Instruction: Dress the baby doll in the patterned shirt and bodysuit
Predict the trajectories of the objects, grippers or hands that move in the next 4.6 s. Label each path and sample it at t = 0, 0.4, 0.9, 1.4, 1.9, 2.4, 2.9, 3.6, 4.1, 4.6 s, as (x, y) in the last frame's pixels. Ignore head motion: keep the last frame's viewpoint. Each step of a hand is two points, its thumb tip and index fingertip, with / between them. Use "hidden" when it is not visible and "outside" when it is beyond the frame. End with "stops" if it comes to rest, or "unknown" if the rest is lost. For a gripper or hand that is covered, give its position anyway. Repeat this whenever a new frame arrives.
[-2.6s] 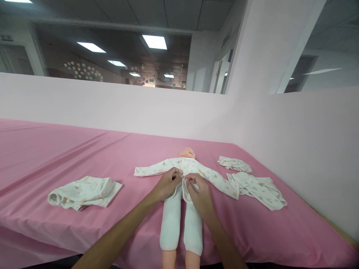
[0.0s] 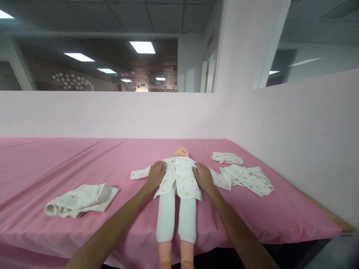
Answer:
patterned baby pants: (82, 200) (82, 200) (82, 200) (82, 200) (82, 200) (82, 200) (82, 200) (82, 200) (82, 200) (94, 190)
left hand: (164, 164)/(167, 165) (163, 165)/(167, 166) (163, 166)/(167, 166) (163, 165)/(166, 165) (164, 165)/(166, 165) (163, 165)/(166, 167) (165, 165)/(167, 167) (175, 147)/(174, 152) (120, 190)/(119, 185) (103, 182)/(98, 181)
right hand: (194, 166)/(193, 165) (195, 167)/(194, 166) (196, 167)/(194, 166) (196, 169)/(196, 164) (199, 175)/(192, 161) (200, 178)/(194, 172) (196, 176)/(190, 168) (184, 154)/(184, 158) (186, 165)/(182, 165) (194, 174)/(190, 170)

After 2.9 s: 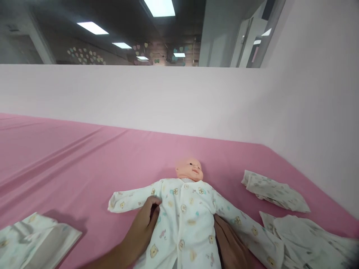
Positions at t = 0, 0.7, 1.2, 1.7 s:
patterned baby pants: (35, 243) (35, 243) (35, 243) (28, 245)
left hand: (159, 204)/(163, 205) (180, 181)/(178, 189) (70, 251)/(77, 233) (23, 251)/(29, 235)
right hand: (217, 243)/(206, 219) (197, 201)/(195, 211) (198, 232)/(189, 225) outside

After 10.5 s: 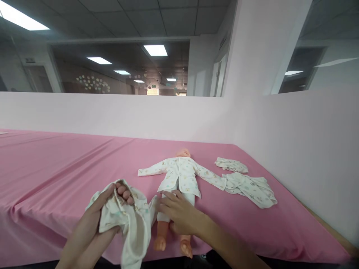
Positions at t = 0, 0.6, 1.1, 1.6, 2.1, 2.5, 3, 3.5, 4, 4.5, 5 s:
patterned baby pants: hidden (153, 231) (151, 238) (150, 239) (151, 236) (148, 232) (153, 228) (165, 207) (164, 211) stops
right hand: (172, 221)/(156, 208) (163, 186)/(161, 172) (162, 208)/(149, 201) (137, 238)/(152, 229) (153, 218)/(156, 221) (157, 226)/(156, 228) (162, 215)/(163, 216) (170, 185)/(170, 182) (181, 267)/(178, 264) (168, 254)/(163, 238) (143, 267)/(153, 243)

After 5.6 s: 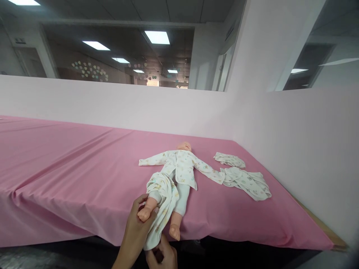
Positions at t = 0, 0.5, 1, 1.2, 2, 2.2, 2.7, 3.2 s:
patterned baby pants: (163, 202) (163, 200) (179, 204) (190, 210) (183, 212) (183, 210) (173, 205) (173, 207)
left hand: (157, 205)/(147, 193) (151, 203)/(145, 194) (150, 202)/(145, 194) (153, 212)/(148, 199) (174, 188)/(168, 185) (176, 183)/(171, 181) (177, 178)/(177, 179) (173, 188)/(177, 182)
right hand: (144, 249)/(149, 234) (162, 224)/(156, 223) (203, 183)/(198, 190) (203, 191)/(203, 197) (196, 212)/(195, 216) (197, 211)/(196, 215) (185, 228)/(183, 227) (167, 187)/(164, 179)

